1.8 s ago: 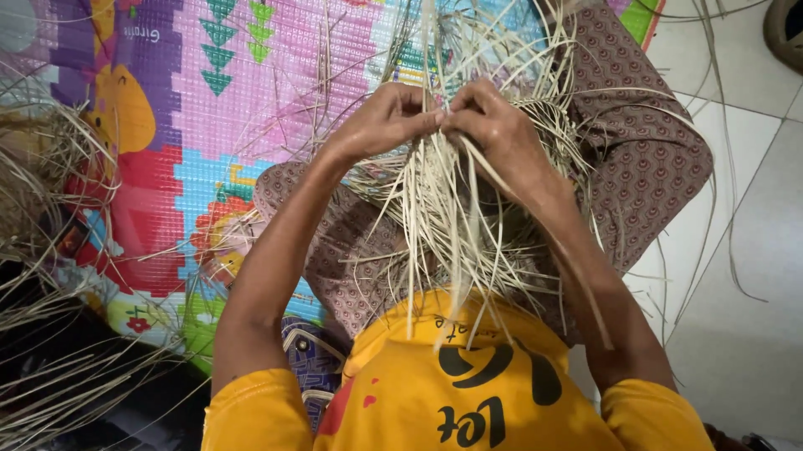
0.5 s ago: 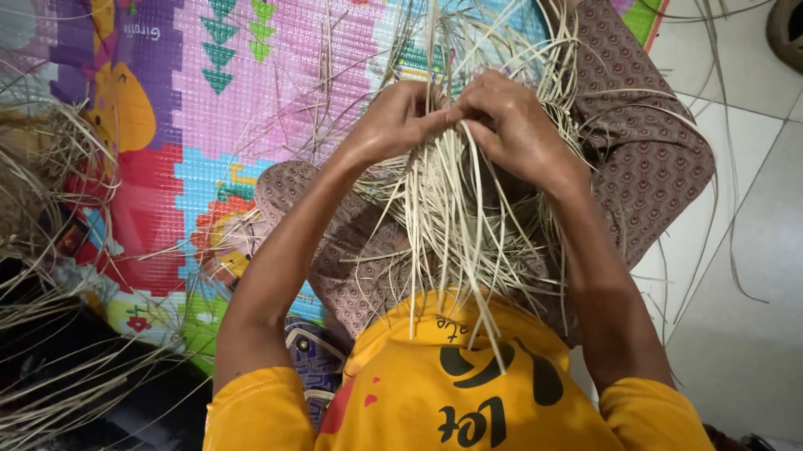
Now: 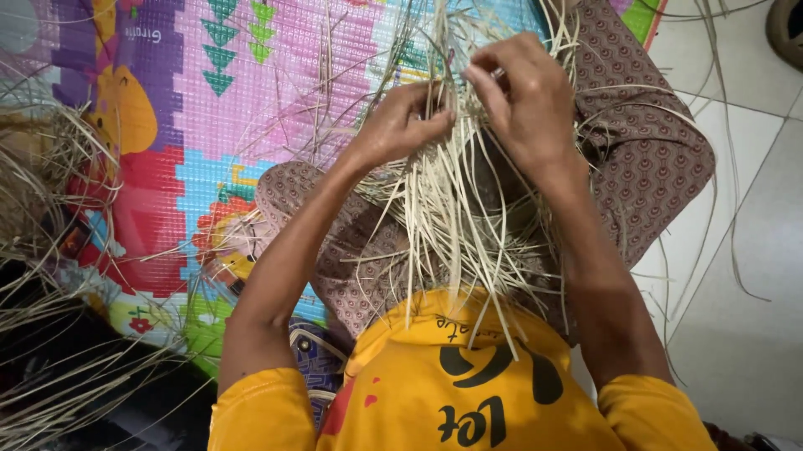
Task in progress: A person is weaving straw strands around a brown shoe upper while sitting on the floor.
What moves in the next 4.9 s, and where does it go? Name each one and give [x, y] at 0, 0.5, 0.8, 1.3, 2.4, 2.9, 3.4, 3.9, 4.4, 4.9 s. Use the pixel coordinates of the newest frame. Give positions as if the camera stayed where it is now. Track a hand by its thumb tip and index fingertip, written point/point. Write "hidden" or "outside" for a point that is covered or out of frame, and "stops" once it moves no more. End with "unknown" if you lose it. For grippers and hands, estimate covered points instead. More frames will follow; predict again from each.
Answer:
woven straw piece on brown form: [479, 168] [479, 177] [479, 177] [486, 171] [496, 178] stops
left hand: [449, 119]/[445, 118] [448, 119]/[446, 109] [450, 113]/[447, 105] [456, 110]/[445, 109] [460, 110]/[438, 83] [459, 110]/[449, 104] [463, 108]/[439, 84] [463, 110]/[452, 98] [462, 105]/[439, 89] [451, 89]/[439, 106]
right hand: [475, 71]/[480, 69] [477, 127]/[494, 104] [475, 120]/[482, 117] [461, 183]/[465, 178] [621, 318]/[613, 316] [639, 353]/[619, 345] [656, 376]/[630, 366] [674, 352]/[671, 364] [537, 366]/[531, 364] [473, 135]/[466, 128]

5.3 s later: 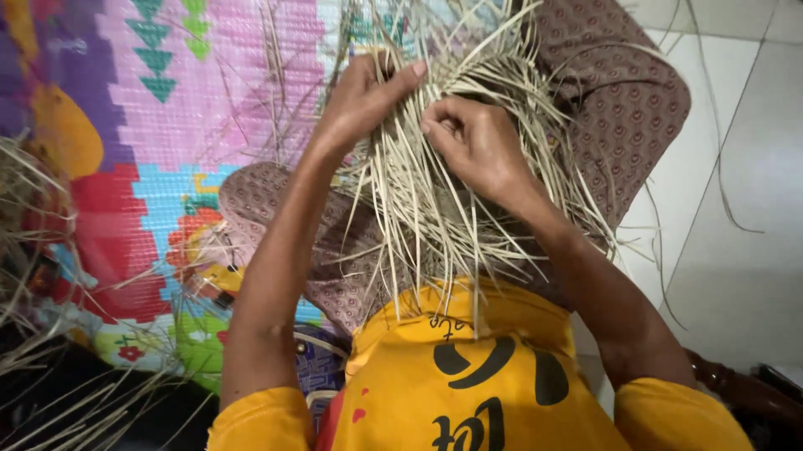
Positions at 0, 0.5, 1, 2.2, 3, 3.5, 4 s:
woven straw piece on brown form: [462, 157] [464, 136] [477, 145] [449, 133] [449, 133] [449, 133] [456, 141]
left hand: [417, 69]/[401, 82] [433, 81]/[413, 85] [437, 71]/[415, 82] [590, 242]/[600, 233] [535, 213]/[542, 212] [369, 86]/[365, 83] [380, 78]/[371, 60]
right hand: [431, 128]/[428, 129] [457, 160]/[457, 180] [658, 195]/[635, 207] [618, 256]/[619, 244] [559, 231]/[550, 239] [440, 136]/[426, 119] [422, 123]/[408, 106]

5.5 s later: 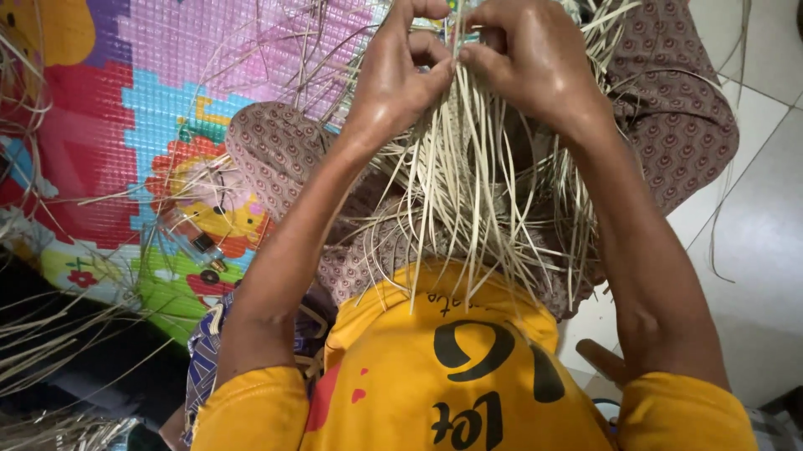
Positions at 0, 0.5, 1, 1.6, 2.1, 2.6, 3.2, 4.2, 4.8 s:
left hand: [454, 64]/[443, 7] [449, 71]/[454, 17] [456, 72]/[461, 63] [448, 82]/[462, 72] [450, 84]/[465, 73] [445, 84]/[454, 75] [447, 76]/[443, 74] [451, 76]/[442, 74] [457, 73]/[448, 77]
right hand: [473, 53]/[473, 32] [489, 13]/[502, 23] [490, 75]/[482, 73] [516, 37]/[498, 28] outside outside [487, 113]/[479, 103] [466, 69]/[464, 32] [462, 79]/[457, 83]

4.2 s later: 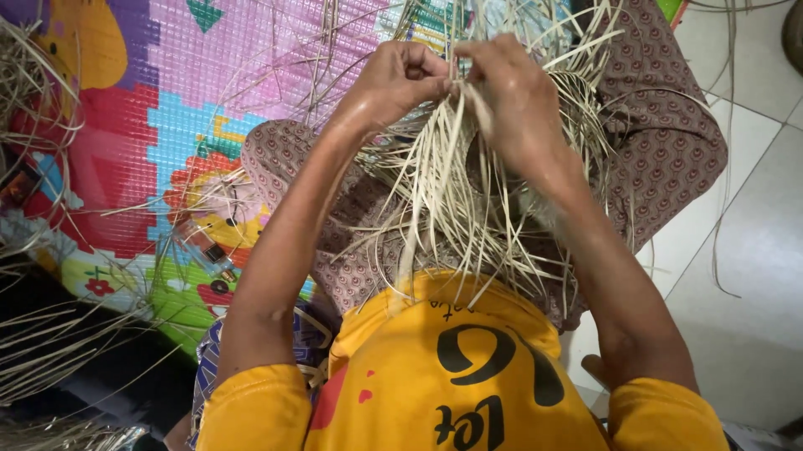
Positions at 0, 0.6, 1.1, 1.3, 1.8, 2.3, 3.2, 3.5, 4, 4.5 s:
woven straw piece on brown form: [492, 157] [492, 157] [490, 153] [490, 153] [490, 156] [490, 156] [496, 157] [503, 158] [511, 157] [517, 157]
left hand: [450, 89]/[441, 88] [455, 86]/[447, 90] [451, 84]/[446, 79] [450, 83]/[444, 79] [453, 89]/[445, 89] [457, 83]/[448, 86] [464, 84]/[453, 98] [470, 84]/[446, 96] [455, 56]/[458, 60] [449, 209]/[463, 186]
right hand: [464, 82]/[461, 49] [460, 92]/[455, 95] [459, 59]/[470, 42] [459, 67]/[478, 44] [474, 102]/[462, 97] [478, 54]/[473, 48] [478, 28]/[480, 36] [451, 105]/[453, 110] [427, 208]/[423, 194] [462, 224]/[463, 182]

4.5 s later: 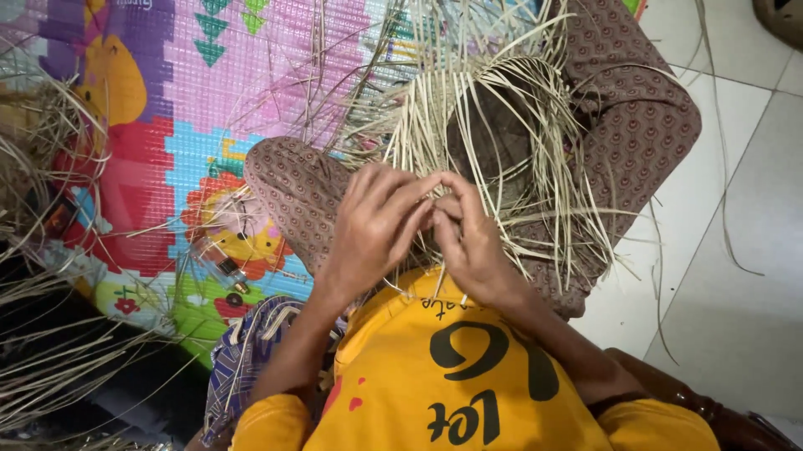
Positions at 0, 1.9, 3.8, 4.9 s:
woven straw piece on brown form: [483, 140] [483, 140] [467, 153] [461, 152]
long straw strand: hidden [438, 180] [447, 85] [423, 82]
left hand: [424, 200]/[435, 176] [347, 211]/[354, 213] [351, 42]/outside [377, 86]/[366, 92]
right hand: [439, 214]/[434, 172] [731, 136]/[752, 112] [476, 86]/[481, 88] [447, 83]/[455, 83]

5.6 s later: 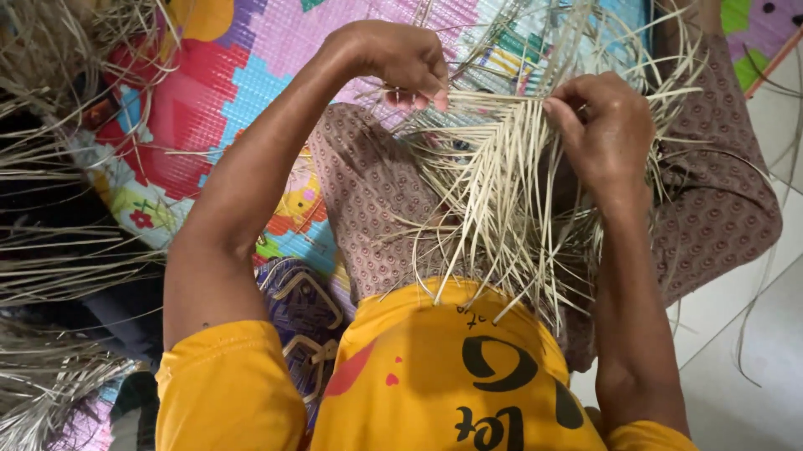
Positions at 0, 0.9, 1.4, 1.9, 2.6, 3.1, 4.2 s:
woven straw piece on brown form: [542, 182] [553, 172] [557, 177] [559, 172] [547, 173] [557, 173] [549, 171]
long straw strand: [492, 98] [447, 90] [423, 90] [435, 82] hidden hidden hidden
left hand: [438, 105]/[428, 111] [349, 88]/[322, 107] [285, 79]/[294, 81] [290, 55]/[294, 62] [511, 80]/[507, 80] [530, 94]/[509, 99] [522, 92]/[512, 92]
right hand: [555, 102]/[562, 106] [551, 98]/[561, 104] [557, 99]/[564, 107] [559, 101]/[565, 107] [569, 105]/[573, 115] [573, 108]/[581, 103] [539, 119]/[551, 96]

